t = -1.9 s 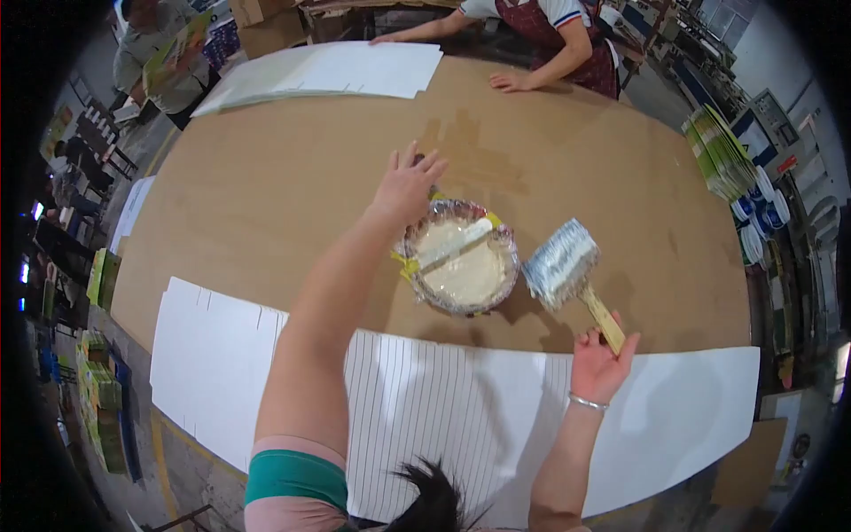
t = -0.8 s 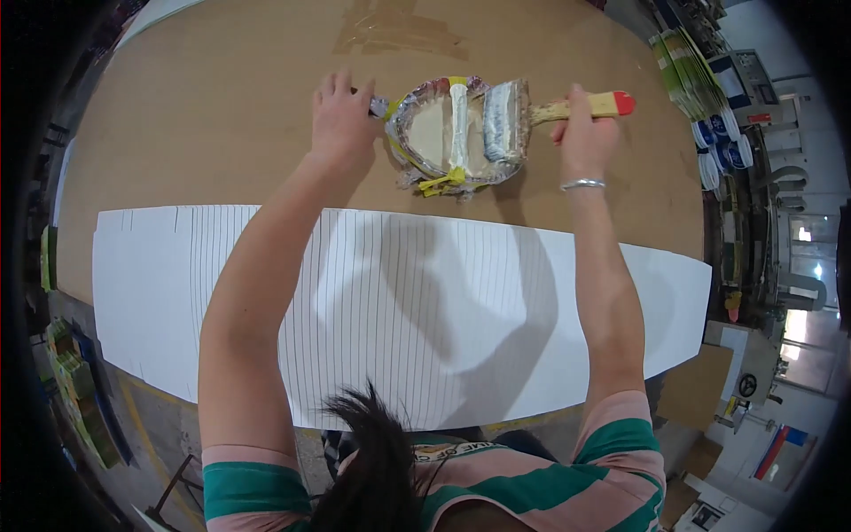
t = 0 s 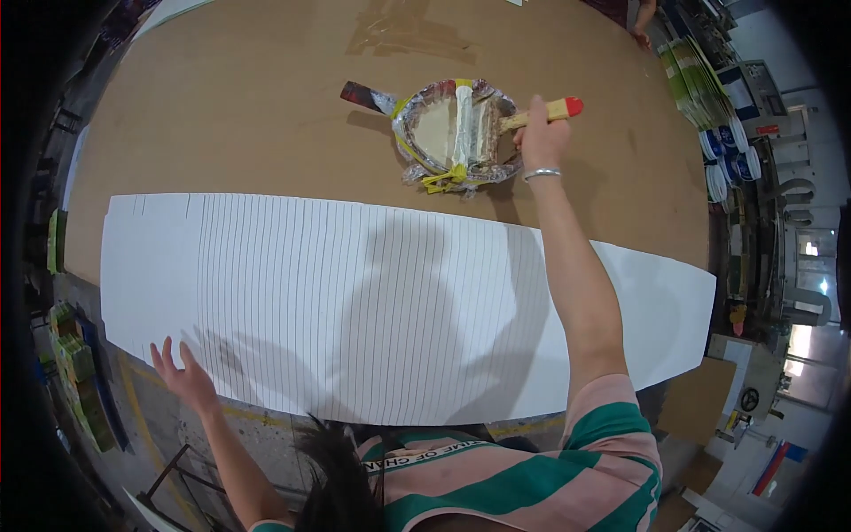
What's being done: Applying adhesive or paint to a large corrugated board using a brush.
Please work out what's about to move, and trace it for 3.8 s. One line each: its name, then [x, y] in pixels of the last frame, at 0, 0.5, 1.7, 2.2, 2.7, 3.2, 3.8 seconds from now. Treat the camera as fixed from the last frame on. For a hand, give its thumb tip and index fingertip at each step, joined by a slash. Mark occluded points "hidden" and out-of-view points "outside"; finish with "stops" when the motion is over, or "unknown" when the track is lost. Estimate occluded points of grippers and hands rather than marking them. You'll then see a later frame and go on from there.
wide brush with red-tipped wooden handle: [513, 122] [528, 125] [546, 132] [474, 180] [327, 252] [281, 286] [291, 280]
left hand: [177, 346]/[166, 337] [184, 357]/[175, 349] [221, 400]/[214, 397] [231, 385]/[228, 382] [244, 389]/[241, 385] [239, 386]/[245, 378] [237, 383]/[244, 375]
right hand: [535, 98]/[522, 116] [570, 103]/[556, 114] [594, 148]/[577, 143] [543, 172]/[512, 168] [388, 193]/[348, 218] [326, 204]/[294, 244] [338, 205]/[306, 245]

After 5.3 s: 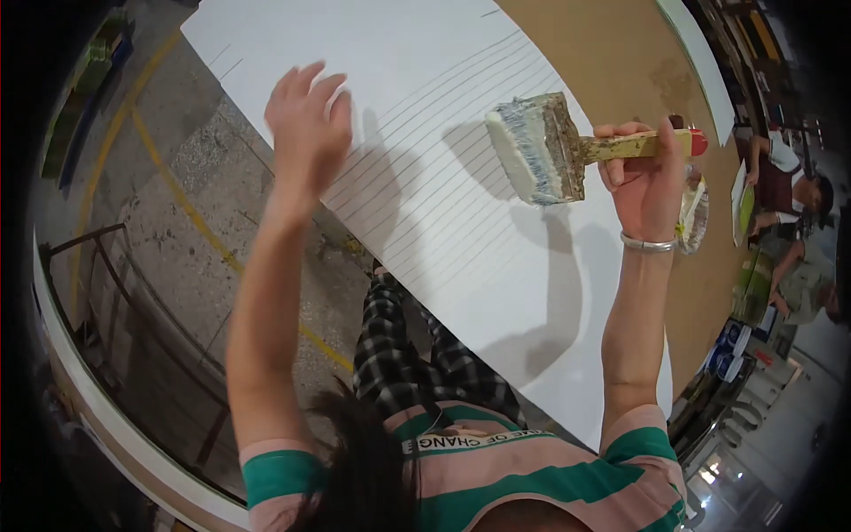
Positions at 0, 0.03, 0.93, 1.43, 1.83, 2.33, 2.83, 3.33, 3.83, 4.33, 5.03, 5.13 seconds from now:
wide brush with red-tipped wooden handle: [582, 149] [577, 146] [501, 102] [586, 238] [553, 220] [509, 164] [420, 120] [393, 119] [389, 117] [390, 120] [444, 170] [419, 122]
left hand: [329, 91]/[324, 71] [337, 84]/[334, 62] [370, 63]/[352, 38] [362, 60]/[340, 36] [368, 60]/[348, 35] [379, 58]/[360, 33] [381, 56]/[367, 29] [380, 53]/[373, 30] [378, 54]/[372, 34] [376, 56]/[368, 36] unknown
right hand: [665, 122]/[622, 131] [661, 117]/[618, 128] [520, 97]/[513, 94] [602, 239]/[598, 239] [560, 220]/[563, 222] [501, 148]/[518, 156] [426, 111]/[446, 119] [404, 110]/[423, 115] [398, 112]/[417, 117] [394, 108]/[416, 114] [453, 164]/[470, 171] [421, 105]/[433, 113]

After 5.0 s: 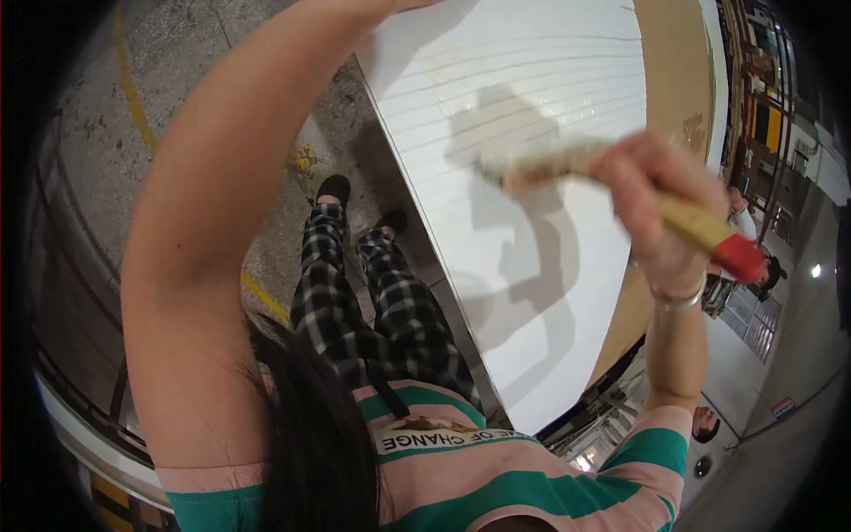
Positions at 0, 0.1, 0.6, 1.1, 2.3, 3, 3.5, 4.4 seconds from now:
wide brush with red-tipped wooden handle: [585, 162] [588, 92] [569, 174] [552, 267] [563, 128] [588, 66] [614, 82] [633, 77]
right hand: [609, 166]/[614, 180] [617, 83]/[605, 93] [561, 177]/[582, 190] [557, 268]/[568, 280] [581, 129]/[593, 139] [615, 75]/[626, 91] [633, 102]/[643, 108] [655, 96]/[656, 105]

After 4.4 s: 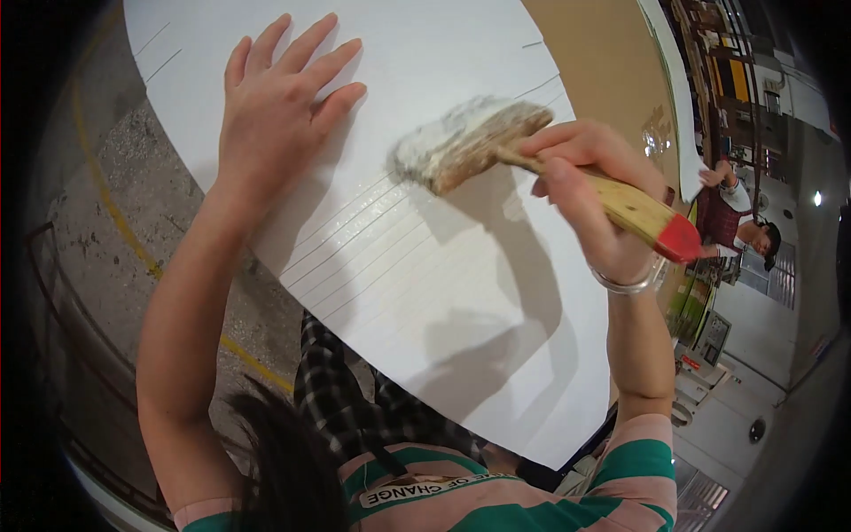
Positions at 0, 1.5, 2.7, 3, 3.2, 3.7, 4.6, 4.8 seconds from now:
wide brush with red-tipped wooden handle: [519, 157] [565, 139] [606, 173] [587, 205] [582, 124] [583, 166] [588, 275] [632, 217]
right hand: [549, 172]/[554, 180] [600, 134]/[589, 138] [624, 158]/[616, 174] [605, 190]/[598, 200] [611, 120]/[599, 133] [600, 154]/[590, 168] [599, 264]/[598, 272] [660, 236]/[649, 219]

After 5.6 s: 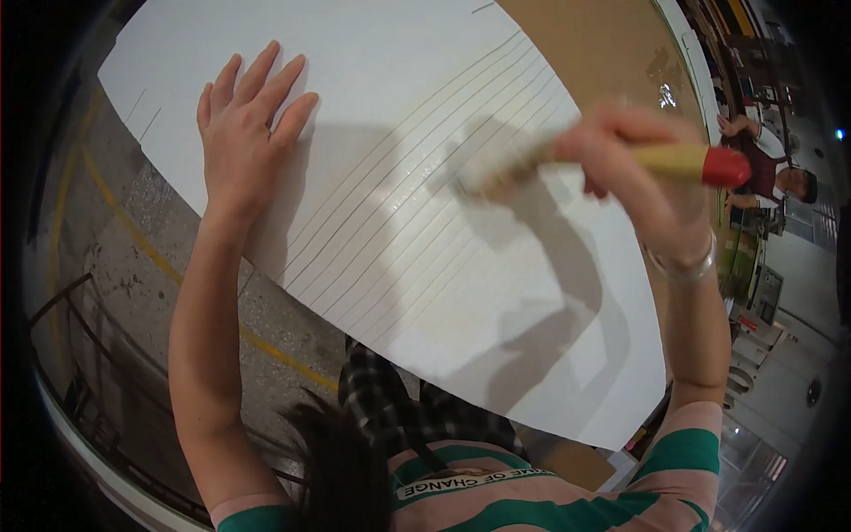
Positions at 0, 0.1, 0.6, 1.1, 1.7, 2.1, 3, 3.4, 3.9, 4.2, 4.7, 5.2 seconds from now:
wide brush with red-tipped wooden handle: [548, 157] [512, 105] [528, 207] [519, 127] [502, 158] [484, 141] [373, 241] [418, 253] [454, 320] [507, 312] [581, 265] [609, 158]
left hand: [304, 101]/[294, 62] [310, 98]/[301, 60] [316, 96]/[305, 59] [326, 99]/[314, 66] [328, 94]/[319, 58] [331, 98]/[314, 64] [321, 88]/[307, 56] [308, 94]/[285, 59] [300, 88]/[265, 74] [300, 89]/[265, 79] [293, 88]/[263, 80] [267, 88]/[251, 81]
right hand: [565, 156]/[572, 164] [539, 118]/[549, 128] [541, 185]/[552, 196] [553, 116]/[557, 127] [542, 157]/[545, 158] [531, 132]/[536, 140] [394, 257]/[404, 251] [445, 254]/[446, 247] [465, 334]/[479, 328] [525, 301]/[530, 302] [600, 267]/[605, 271] [636, 185]/[618, 160]

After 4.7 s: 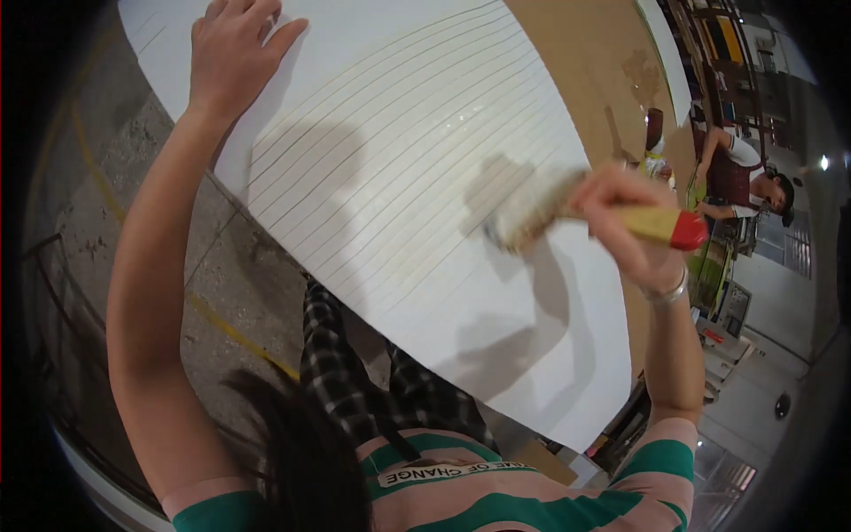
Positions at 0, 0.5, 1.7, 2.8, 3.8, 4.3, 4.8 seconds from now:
wide brush with red-tipped wooden handle: [565, 210] [597, 92] [583, 209] [665, 209] [675, 226] [617, 273] [565, 335]
left hand: [298, 26]/[271, 17] [274, 22]/[259, 16] [208, 34]/[222, 20] [128, 88]/[122, 72] [217, 287]/[207, 264] [276, 284]/[283, 249] [279, 266]/[294, 230]
right hand: [585, 212]/[589, 217] [622, 117]/[605, 97] [600, 195]/[589, 201] [688, 198]/[672, 203] [701, 243]/[689, 238] [680, 267]/[654, 267] [577, 344]/[570, 340]

